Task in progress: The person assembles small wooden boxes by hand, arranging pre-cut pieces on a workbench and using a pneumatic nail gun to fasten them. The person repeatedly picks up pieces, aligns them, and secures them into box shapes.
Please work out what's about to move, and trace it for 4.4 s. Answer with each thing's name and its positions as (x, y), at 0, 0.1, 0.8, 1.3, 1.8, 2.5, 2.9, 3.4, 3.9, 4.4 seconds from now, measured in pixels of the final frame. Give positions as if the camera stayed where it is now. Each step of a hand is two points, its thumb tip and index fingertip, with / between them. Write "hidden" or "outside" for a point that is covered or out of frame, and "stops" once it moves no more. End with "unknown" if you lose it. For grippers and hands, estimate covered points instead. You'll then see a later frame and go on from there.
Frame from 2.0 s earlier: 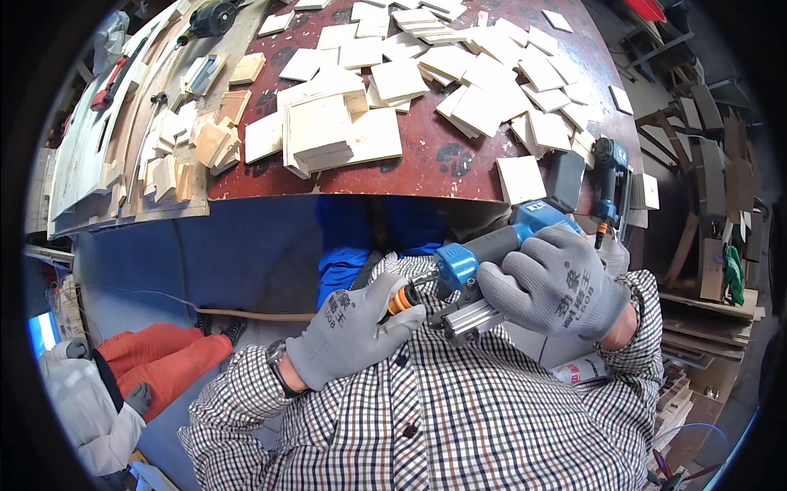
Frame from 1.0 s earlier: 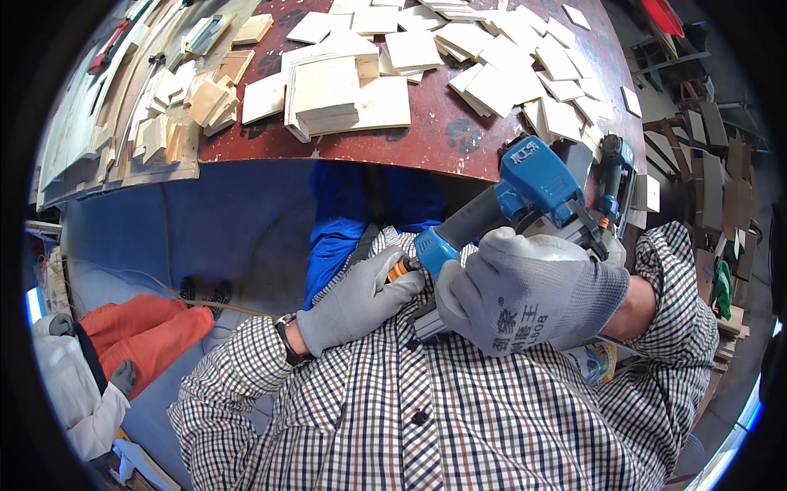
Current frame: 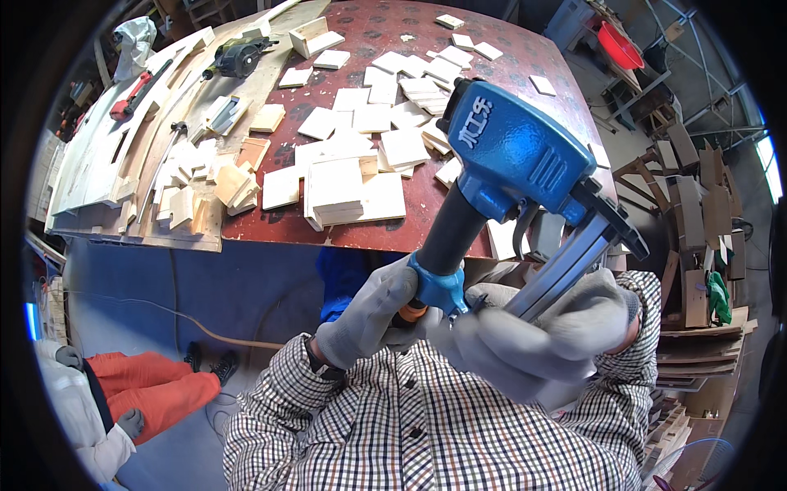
blue pneumatic nail gun: (494, 196) (491, 197) (507, 233) (545, 245) (561, 254) (576, 267) (562, 251) (551, 215) (561, 210) (583, 193)
air hose with orange coupler: (411, 312) (409, 323) (417, 324) (413, 328) (424, 335) (423, 337) (414, 332) (409, 311) (409, 300) (416, 291)
left hand: (423, 299)/(451, 267) (429, 307)/(455, 275) (431, 342)/(427, 310) (427, 343)/(420, 305) (442, 353)/(432, 304) (446, 361)/(438, 315) (435, 345)/(436, 320) (434, 320)/(414, 272) (442, 322)/(422, 250) (446, 310)/(434, 266)
right hand: (463, 332)/(452, 380) (486, 333)/(505, 374) (505, 235)/(455, 213) (511, 218)/(499, 225) (535, 230)/(518, 222) (549, 252)/(530, 209) (540, 249)/(508, 207) (503, 181)/(483, 198) (520, 186)/(483, 169) (544, 174)/(492, 137)

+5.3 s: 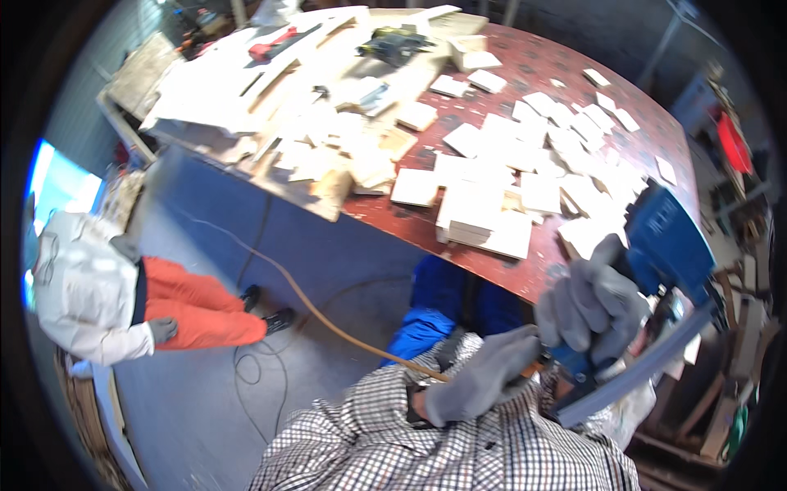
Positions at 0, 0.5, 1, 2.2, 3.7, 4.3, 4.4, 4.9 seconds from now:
blue pneumatic nail gun: (644, 268) (652, 264) (665, 275) (662, 292) (406, 25) outside outside hidden
air hose with orange coupler: (529, 368) (424, 328) (433, 328) (420, 358) (347, 146) (269, 37) (269, 19) outside
left hand: (525, 371)/(541, 329) (529, 333)/(527, 320) (538, 341)/(541, 319) (540, 349)/(535, 338) (359, 100)/(400, 102) outside outside unknown
right hand: (607, 251)/(596, 270) (608, 245)/(595, 270) (626, 272)/(611, 244) (621, 283)/(617, 253) (363, 49)/(378, 60) (240, 39)/(295, 37) (239, 30)/(284, 21) (181, 19)/outside

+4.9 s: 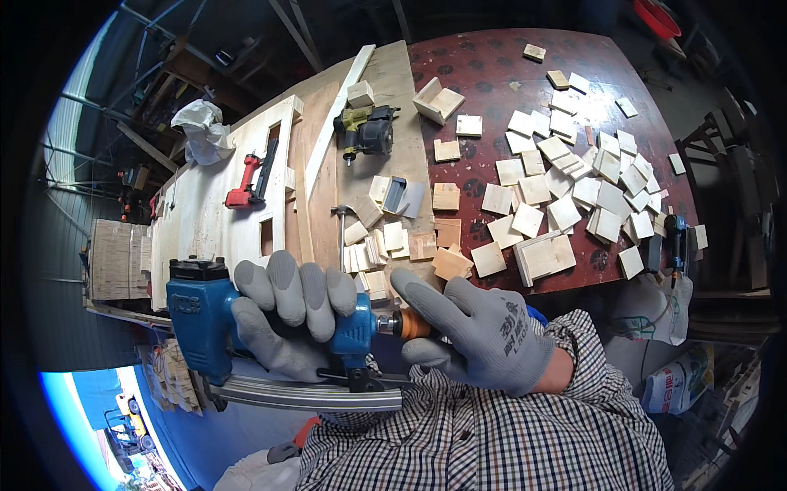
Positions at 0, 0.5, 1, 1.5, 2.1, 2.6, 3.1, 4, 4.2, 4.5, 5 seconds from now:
blue pneumatic nail gun: (221, 329) (179, 366) (196, 396) (205, 405) (209, 398) (161, 424) (159, 428) (177, 445) (179, 444) (188, 393) (318, 264)
air hose with orange coupler: (412, 324) (353, 369) (362, 410) (363, 417) (372, 419) (321, 429) (314, 442) (317, 434) (324, 426) (324, 388) (378, 351)
left hand: (227, 318)/(261, 316) (181, 378)/(206, 366) (205, 398)/(226, 392) (216, 416)/(233, 404) (222, 409)/(239, 396) (182, 454)/(191, 448) (174, 453)/(190, 447) (192, 463)/(203, 446) (196, 457)/(209, 441) (199, 379)/(218, 382) (326, 262)/(330, 247)
right hand: (407, 356)/(398, 275) (343, 398)/(335, 329) (357, 430)/(349, 379) (358, 438)/(340, 382) (357, 440)/(356, 403) (313, 453)/(320, 450) (314, 469)/(296, 411) (319, 461)/(315, 427) (324, 455)/(321, 418) (317, 417)/(323, 380) (362, 333)/(351, 321)

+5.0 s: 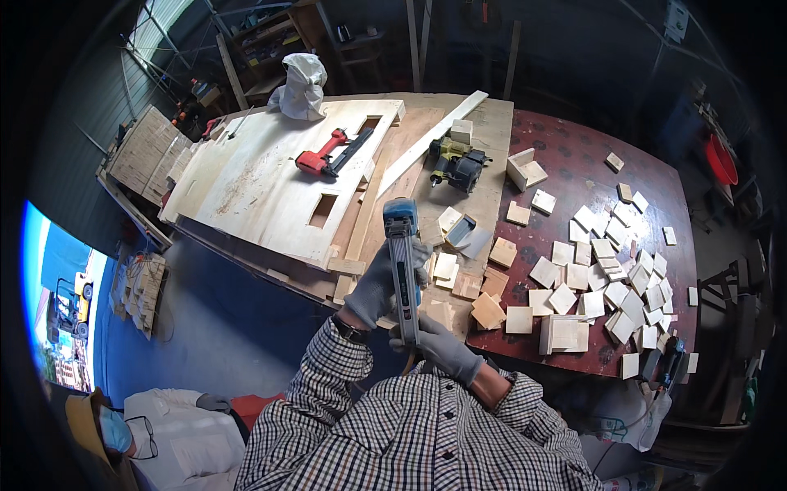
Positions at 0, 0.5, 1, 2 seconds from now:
blue pneumatic nail gun: (402, 252) (379, 292) (369, 299) (243, 319)
air hose with orange coupler: (409, 358) hidden hidden (214, 333)
left hand: (414, 253)/(418, 243) (369, 302)/(364, 280) (307, 318)/(299, 290) (337, 404)/(329, 390)
right hand: (405, 335)/(393, 321) (375, 308)/(377, 321) (363, 310)/(363, 321) (245, 322)/(251, 331)

